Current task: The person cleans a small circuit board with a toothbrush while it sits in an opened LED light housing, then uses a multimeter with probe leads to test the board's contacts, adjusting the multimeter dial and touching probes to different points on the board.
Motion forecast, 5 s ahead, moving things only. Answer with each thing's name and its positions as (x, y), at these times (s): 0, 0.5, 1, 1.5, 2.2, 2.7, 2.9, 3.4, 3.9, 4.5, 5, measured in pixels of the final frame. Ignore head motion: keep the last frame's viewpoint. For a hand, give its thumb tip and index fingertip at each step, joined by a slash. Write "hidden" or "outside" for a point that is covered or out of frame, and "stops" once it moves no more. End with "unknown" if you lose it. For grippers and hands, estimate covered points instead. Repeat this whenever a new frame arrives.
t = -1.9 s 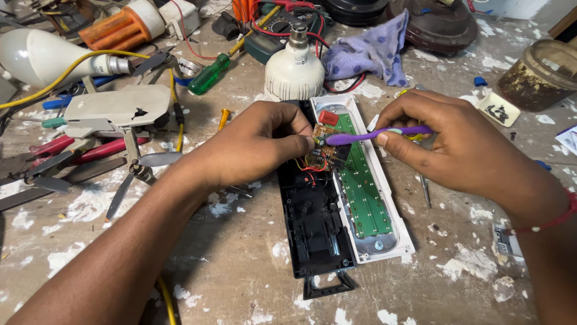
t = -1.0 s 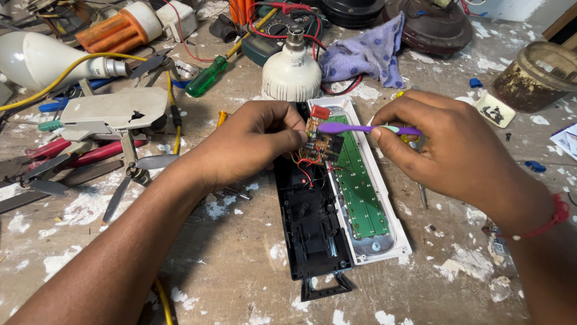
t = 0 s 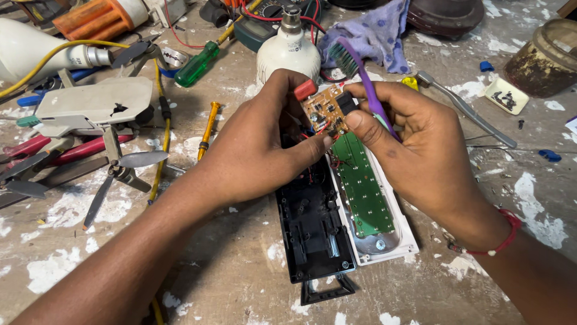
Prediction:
purple toothbrush: (368, 88) (357, 96) (345, 119) (362, 125) (368, 118) (368, 117) (384, 102) (356, 128) (361, 134) (373, 114) (362, 127)
small circuit board with red capacitor: (326, 108) (326, 105) (319, 103) (309, 97) (308, 92) (308, 90) (309, 84) (307, 85) (310, 86) (312, 93) (321, 100)
left hand: (328, 145)/(307, 95) (308, 106)/(308, 115) (301, 103)/(302, 109) (292, 98)/(292, 105) (293, 94)/(296, 100) (292, 92)/(297, 97) (289, 85)/(291, 93) (289, 86)/(293, 90) (289, 88)/(295, 93) (293, 92)/(296, 98) (302, 103)/(306, 106)
right hand: (351, 120)/(346, 94) (363, 114)/(357, 96) (350, 133)/(351, 126) (370, 137)/(374, 133) (372, 126)/(373, 118) (371, 124)/(369, 114) (400, 111)/(395, 104) (369, 147)/(367, 139) (368, 147)/(366, 136) (382, 128)/(382, 121) (370, 142)/(368, 135)

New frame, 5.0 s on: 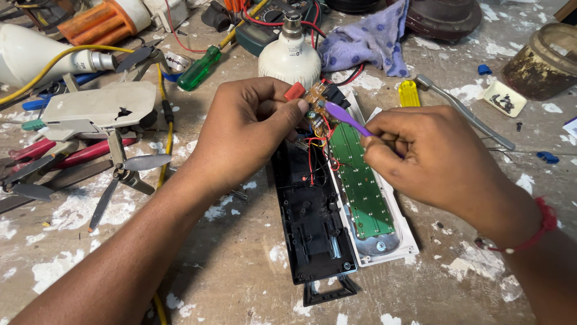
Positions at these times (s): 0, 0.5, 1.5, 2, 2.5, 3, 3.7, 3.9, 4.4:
left hand: (303, 106)/(307, 109) (311, 113)/(311, 118) (301, 108)/(303, 115) (303, 110)/(304, 116) (302, 108)/(303, 114) (303, 107)/(304, 114) (302, 112)/(299, 120) (301, 108)/(302, 114) (303, 112)/(303, 119)

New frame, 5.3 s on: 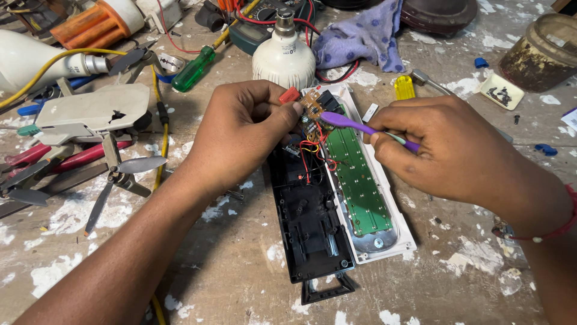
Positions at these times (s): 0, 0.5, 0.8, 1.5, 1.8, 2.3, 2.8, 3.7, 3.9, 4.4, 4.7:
purple toothbrush: (370, 131) (370, 128) (357, 142) (363, 141) (367, 138) (369, 139) (372, 130) (368, 114) (362, 119) (378, 117) (371, 119)
right hand: (377, 147)/(375, 133) (377, 145)/(374, 130) (363, 158)/(359, 144) (370, 157)/(362, 140) (373, 154)/(372, 139) (378, 155)/(374, 145) (379, 144)/(379, 134) (410, 130)/(369, 105) (407, 131)/(362, 110) (415, 129)/(386, 108) (379, 130)/(380, 118)

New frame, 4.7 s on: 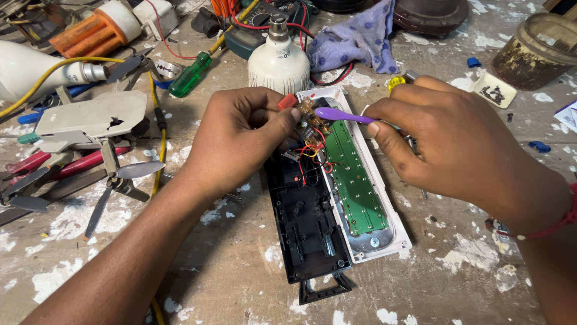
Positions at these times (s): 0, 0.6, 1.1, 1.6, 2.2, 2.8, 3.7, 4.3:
purple toothbrush: (365, 120) (362, 125) (361, 120) (363, 114) (375, 102) (407, 105) (384, 108) (384, 108)
small circuit board with red capacitor: (313, 116) (312, 114) (309, 116) (311, 117) (322, 131) (310, 142) (321, 133) (337, 131)
left hand: (297, 115)/(298, 121) (295, 114)/(297, 120) (292, 114)/(293, 121) (289, 114)/(291, 120) (302, 124)/(299, 132) (281, 143)/(287, 138) (295, 135)/(299, 122) (298, 158)/(295, 143)
right hand: (374, 131)/(375, 118) (375, 136)/(379, 128) (372, 132)/(374, 122) (366, 123)/(368, 117) (383, 115)/(379, 95) (394, 97)/(399, 94) (340, 149)/(329, 135) (356, 143)/(351, 143)

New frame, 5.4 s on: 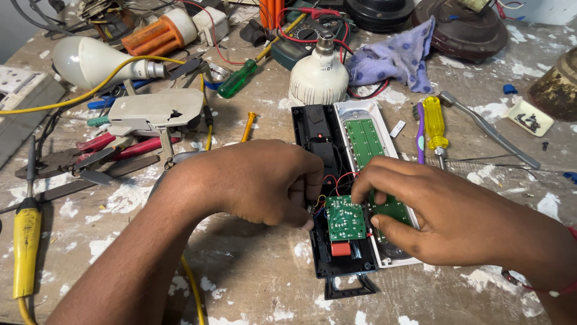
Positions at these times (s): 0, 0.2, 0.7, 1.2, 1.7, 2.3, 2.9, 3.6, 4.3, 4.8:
dark green multimeter with probe leads: (305, 40) (305, 40) (305, 40) (305, 40) (305, 40) (302, 40) (303, 31) outside outside outside
left hand: (305, 231)/(304, 203) (305, 231)/(302, 202) (336, 147)/(309, 138) (285, 92)/(264, 62) (280, 102)/(265, 84) (260, 110)/(246, 94) (260, 113)/(246, 100) (272, 106)/(262, 95) (309, 118)/(298, 103) (323, 140)/(320, 122)
right hand: (375, 230)/(361, 206) (370, 242)/(351, 195) (352, 217)/(353, 183) (382, 146)/(389, 133) (354, 65)/(328, 17) (321, 74)/(289, 25) (322, 72)/(297, 24) outside unknown

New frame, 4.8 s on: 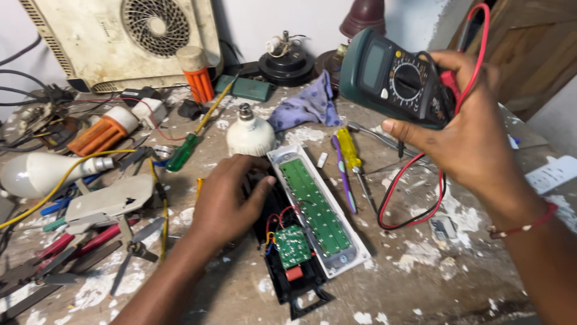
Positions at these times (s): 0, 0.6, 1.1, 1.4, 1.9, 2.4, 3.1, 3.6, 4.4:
dark green multimeter with probe leads: (398, 79) (361, 143) (345, 156) (349, 154) (354, 151) (350, 154) (344, 164) (343, 164) (354, 154)
opened black and white LED light housing: (299, 221) (299, 221) (299, 221) (296, 215) (290, 218) (287, 220) (295, 224) stops
left hand: (270, 182)/(264, 167) (249, 181)/(240, 164) (242, 176)/(224, 161) (260, 177)/(221, 150) (255, 178)/(219, 154) (249, 178)/(212, 155) (211, 235)/(210, 230) (253, 195)/(244, 192) (349, 240)/(345, 201)
right hand: (386, 126)/(431, 64) (344, 177)/(374, 121) (333, 188)/(356, 133) (340, 188)/(361, 134) (343, 179)/(366, 128) (341, 182)/(361, 130) (341, 189)/(358, 136) (340, 189)/(358, 136) (347, 185)/(374, 135)

